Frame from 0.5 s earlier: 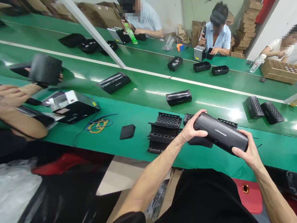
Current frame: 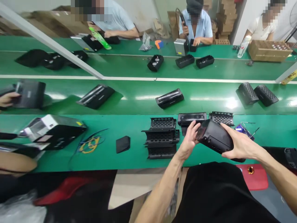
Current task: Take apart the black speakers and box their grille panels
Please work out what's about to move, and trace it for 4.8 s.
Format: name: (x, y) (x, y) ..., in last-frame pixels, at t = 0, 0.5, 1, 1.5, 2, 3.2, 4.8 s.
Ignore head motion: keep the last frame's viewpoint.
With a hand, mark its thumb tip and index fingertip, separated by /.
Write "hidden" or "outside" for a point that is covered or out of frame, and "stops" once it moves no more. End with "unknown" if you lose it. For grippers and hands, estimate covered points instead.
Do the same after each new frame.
black speaker body: (218, 138) (214, 156) (215, 156) (212, 154) (212, 149) (238, 93) (238, 93)
black curved grille panel: (221, 118) (221, 118) (221, 118) (221, 118) (221, 118) hidden (206, 155)
black mesh fabric sheet: (190, 131) (190, 131) (190, 131) (190, 131) (190, 131) (190, 131) (195, 142)
left hand: (199, 142)/(201, 123) (198, 159)/(197, 142) (198, 160)/(195, 142) (198, 157)/(195, 141) (200, 152)/(195, 138) (193, 134)/(193, 139) (190, 149)/(193, 151)
right hand: (220, 153)/(218, 123) (229, 165)/(230, 147) (229, 165)/(230, 146) (227, 162)/(227, 145) (224, 154)/(225, 141) unknown

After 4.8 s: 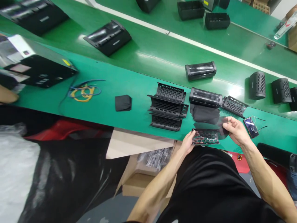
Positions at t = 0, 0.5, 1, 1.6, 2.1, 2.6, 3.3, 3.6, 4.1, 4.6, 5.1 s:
black speaker body: (200, 71) (200, 71) (200, 71) (200, 71) (200, 71) (200, 71) (200, 71) (200, 71) (200, 71) (210, 71) (212, 69)
black curved grille panel: (206, 138) (209, 134) (213, 136) (215, 135) (214, 134) (214, 133) (212, 130) (213, 123) (198, 109) (193, 107) (193, 98)
black mesh fabric sheet: (214, 127) (209, 136) (214, 137) (215, 136) (215, 135) (215, 134) (213, 130) (214, 122) (198, 109) (193, 107) (193, 97)
left hand: (196, 130)/(197, 131) (200, 129)/(199, 126) (210, 129)/(205, 125) (213, 128)/(209, 121) (209, 129)/(208, 120) (208, 126)/(208, 119) (206, 117)/(206, 113) (196, 105)/(203, 107) (186, 98)/(202, 100) (179, 95)/(196, 96) (178, 87)/(198, 87)
right hand: (222, 124)/(223, 121) (221, 130)/(224, 132) (228, 133)/(230, 137) (233, 134)/(233, 137) (235, 132)/(233, 136) (234, 130)/(233, 136) (232, 126)/(231, 132) (235, 121)/(232, 126) (220, 110)/(217, 110) (214, 78)/(211, 71) (210, 78)/(213, 65)

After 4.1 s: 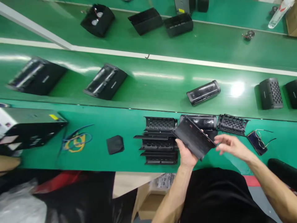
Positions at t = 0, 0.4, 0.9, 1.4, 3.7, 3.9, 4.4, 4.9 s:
black speaker body: (203, 93) (202, 90) (203, 87) (219, 129) (227, 218) (224, 193) (232, 183) (229, 197)
black curved grille panel: (194, 138) (187, 133) (182, 126) (190, 139) hidden hidden hidden hidden
black mesh fabric sheet: (194, 138) (187, 133) (182, 126) (190, 139) hidden hidden hidden hidden
left hand: (174, 138)/(196, 130) (169, 131)/(188, 126) (165, 125)/(188, 118) (171, 136)/(198, 130) (194, 202)/(184, 141) (194, 192)/(191, 142) (208, 183)/(205, 143) (209, 196)/(204, 165)
right hand: (217, 144)/(214, 139) (207, 93)/(203, 85) (203, 95)/(204, 79) (234, 119)/(216, 123) unknown

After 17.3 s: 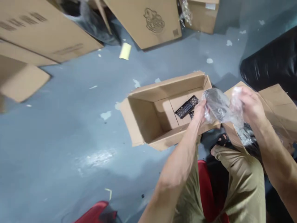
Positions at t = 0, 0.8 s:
clear plastic bag: (224, 107) (167, 95)
right hand: (234, 94)/(235, 97) (202, 88)/(200, 86)

